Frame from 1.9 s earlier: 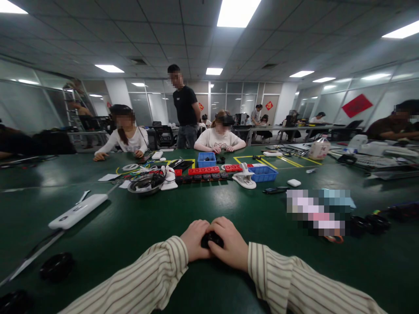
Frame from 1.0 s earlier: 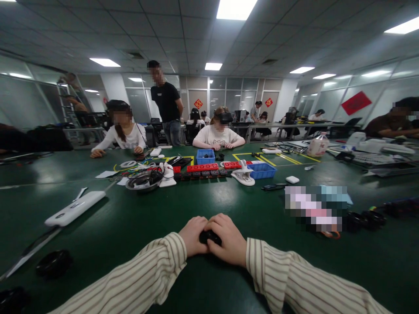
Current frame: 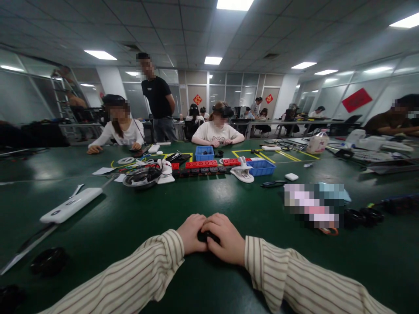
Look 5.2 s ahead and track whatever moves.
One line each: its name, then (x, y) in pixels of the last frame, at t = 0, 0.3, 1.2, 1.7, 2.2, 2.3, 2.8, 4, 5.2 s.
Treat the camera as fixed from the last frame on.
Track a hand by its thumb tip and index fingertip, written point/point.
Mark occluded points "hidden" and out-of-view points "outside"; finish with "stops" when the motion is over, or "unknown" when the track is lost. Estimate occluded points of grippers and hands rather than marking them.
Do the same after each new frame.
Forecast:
left hand: (208, 244)/(208, 233) (211, 248)/(210, 231) (210, 248)/(209, 231) (213, 244)/(208, 231) (211, 248)/(209, 234) (214, 251)/(211, 231) (208, 245)/(205, 236) (213, 250)/(211, 233) (215, 247)/(213, 227)
right hand: (210, 239)/(203, 236) (208, 244)/(201, 232) (208, 243)/(200, 232) (204, 235)/(207, 227) (208, 241)/(201, 234) (205, 239)/(204, 227) (209, 238)/(206, 236) (207, 240)/(204, 229) (205, 239)/(204, 224)

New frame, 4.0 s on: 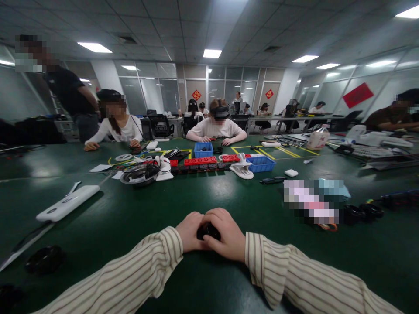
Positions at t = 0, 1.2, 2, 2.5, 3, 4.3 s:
left hand: (211, 247)/(210, 230) (214, 243)/(212, 224) (212, 249)/(213, 231) (207, 247)/(206, 233) (212, 256)/(212, 228) (211, 249)/(208, 230)

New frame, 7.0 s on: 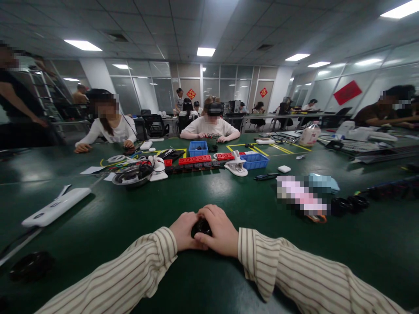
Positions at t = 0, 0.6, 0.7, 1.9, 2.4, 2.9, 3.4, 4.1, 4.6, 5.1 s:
left hand: (208, 245)/(205, 224) (201, 243)/(199, 232) (203, 244)/(200, 230) unknown
right hand: (193, 238)/(198, 219) (202, 239)/(198, 233) (199, 242)/(196, 232) (196, 236)/(196, 224) (201, 236)/(198, 231) (197, 231)/(199, 218) (203, 235)/(197, 232) (198, 235)/(197, 227) (201, 239)/(193, 235) (195, 235)/(199, 226)

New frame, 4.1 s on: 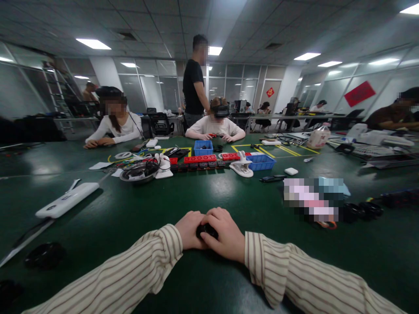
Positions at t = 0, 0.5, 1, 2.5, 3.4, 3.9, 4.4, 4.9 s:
right hand: (204, 235)/(203, 227) (208, 239)/(200, 235) (201, 234)/(205, 226) (210, 243)/(199, 231) (209, 241)/(200, 237) (202, 237)/(203, 226) (204, 234)/(202, 220) (201, 237)/(205, 224)

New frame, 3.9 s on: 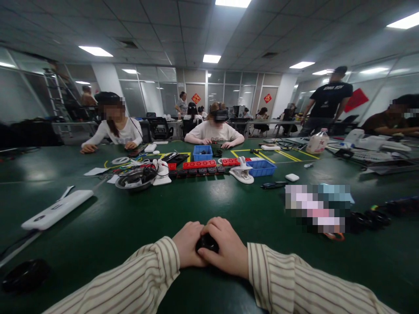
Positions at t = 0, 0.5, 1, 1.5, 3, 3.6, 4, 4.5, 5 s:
left hand: (208, 260)/(208, 241) (212, 264)/(211, 239) (210, 259)/(209, 241) (211, 263)/(208, 240) (203, 258)/(205, 243) (213, 267)/(211, 236) (206, 259)/(204, 243) (211, 266)/(211, 239) (207, 260)/(205, 243)
right hand: (202, 251)/(203, 239) (203, 249)/(202, 233) (201, 251)/(205, 237) (198, 260)/(200, 235) (205, 247)/(203, 239) (202, 248)/(204, 233) (207, 249)/(203, 242) (206, 260)/(199, 245) (204, 252)/(203, 242)

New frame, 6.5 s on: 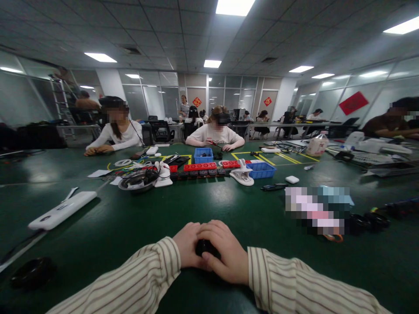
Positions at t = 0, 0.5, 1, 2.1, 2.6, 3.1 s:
left hand: (213, 267)/(214, 241) (206, 259)/(207, 243) (213, 261)/(213, 238) (215, 265)/(213, 235) (209, 258)/(212, 241) unknown
right hand: (205, 255)/(197, 242) (205, 249)/(201, 239) (203, 254)/(197, 237) (205, 243)/(204, 232) (208, 248)/(201, 240) (203, 245)/(203, 228)

